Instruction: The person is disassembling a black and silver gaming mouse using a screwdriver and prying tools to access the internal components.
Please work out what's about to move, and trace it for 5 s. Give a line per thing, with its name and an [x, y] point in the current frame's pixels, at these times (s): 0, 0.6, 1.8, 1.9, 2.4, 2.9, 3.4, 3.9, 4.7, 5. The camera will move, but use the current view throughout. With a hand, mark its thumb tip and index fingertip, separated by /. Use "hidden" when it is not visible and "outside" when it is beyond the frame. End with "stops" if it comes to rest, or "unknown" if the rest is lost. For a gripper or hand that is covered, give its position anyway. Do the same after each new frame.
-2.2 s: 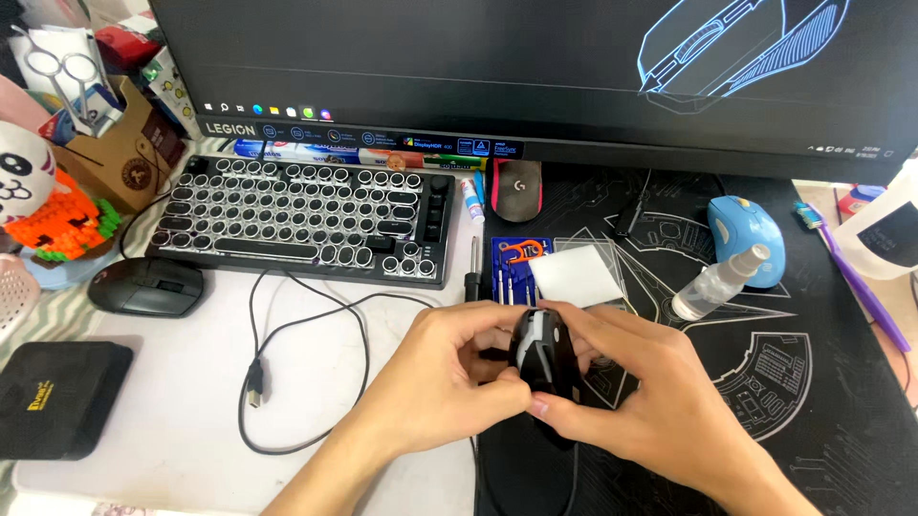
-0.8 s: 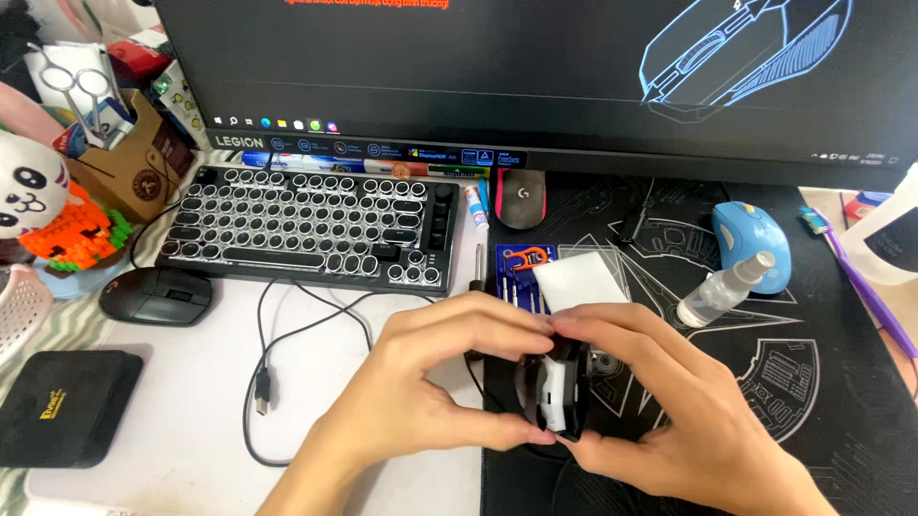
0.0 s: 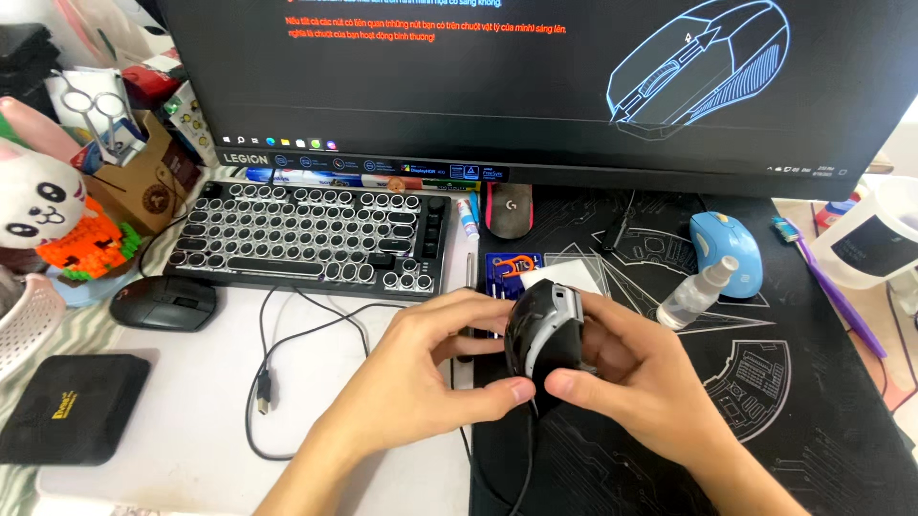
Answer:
black mouse top shell: [529, 327] [506, 333] [516, 330] [516, 326] [535, 310] [538, 317] [537, 321] [531, 327] [537, 332] [515, 407]
wired mouse body with silver-white inner cover: [556, 338] [533, 346] [540, 346] [540, 343] [557, 332] [552, 342] [550, 346] [546, 357] [548, 365] [551, 422]
left hand: [527, 388]/[534, 313] [497, 390]/[512, 368] [497, 404]/[512, 317] [496, 403]/[505, 312] [512, 389]/[498, 284] [494, 414]/[498, 345] [494, 410]/[496, 347] [490, 422]/[495, 352] [482, 414]/[488, 345] [500, 474]/[496, 359]
right hand: [550, 380]/[540, 305] [525, 380]/[509, 319] [521, 374]/[516, 338] [518, 376]/[508, 332] [542, 351]/[548, 296] [523, 373]/[532, 294] [516, 377]/[538, 327] [509, 397]/[534, 293] [504, 398]/[545, 297] [502, 455]/[503, 349]

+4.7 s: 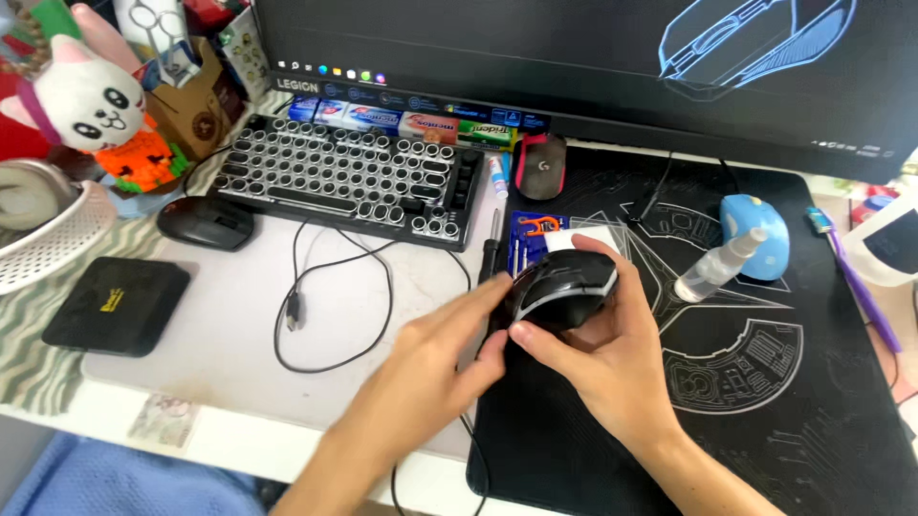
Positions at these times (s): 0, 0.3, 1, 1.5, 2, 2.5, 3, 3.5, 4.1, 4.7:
black mouse top shell: [561, 275] [534, 335] [498, 365] [495, 363] [445, 287] [401, 301] [472, 304] [580, 357] [641, 295] [618, 253]
wired mouse body with silver-white inner cover: [569, 302] [569, 348] [536, 374] [539, 374] [559, 310] [564, 350] [558, 376] [569, 380] stops
blue precision screwdriver set case: [536, 239] [536, 239] [536, 239] [536, 239] [536, 239] [536, 239] [536, 239] [536, 239] [536, 239] [549, 261]
left hand: [500, 344]/[512, 283] [515, 388]/[523, 285] [478, 396]/[502, 307] [486, 404]/[493, 309] [460, 335]/[448, 235] [441, 330]/[399, 296] [405, 319]/[457, 287] [576, 448]/[572, 341] [516, 398]/[523, 398] [523, 320]/[511, 280]
right hand: [522, 334]/[572, 246] [515, 381]/[528, 284] [506, 394]/[519, 307] [495, 399]/[516, 306] [535, 370]/[561, 258] [534, 380]/[563, 314] [592, 390]/[588, 352] [616, 355]/[579, 329] [690, 293]/[634, 267] [583, 255]/[636, 222]

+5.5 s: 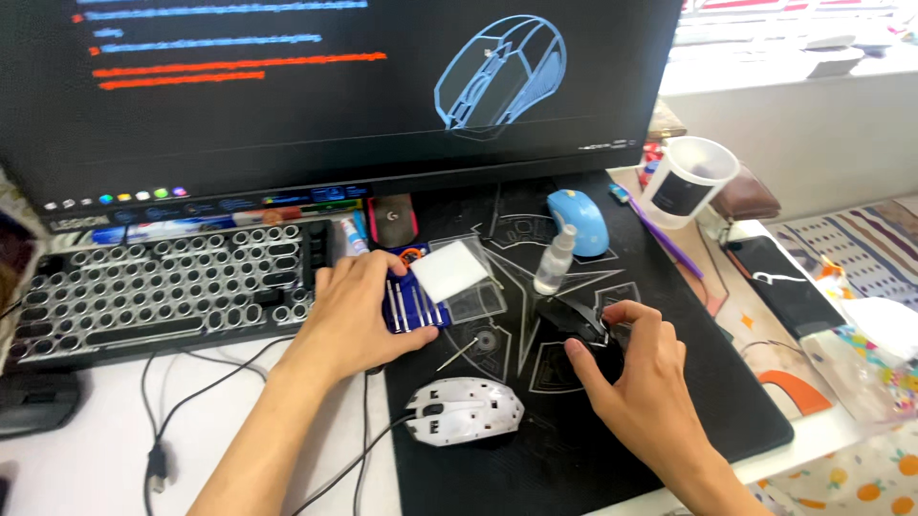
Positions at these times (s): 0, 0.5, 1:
black mouse top shell: [581, 330] [628, 320] [628, 320]
left hand: [437, 336]/[403, 278] [406, 423]/[401, 378] outside/[374, 490]
right hand: [574, 351]/[608, 326] [617, 336]/[661, 299] [486, 457]/[462, 383]

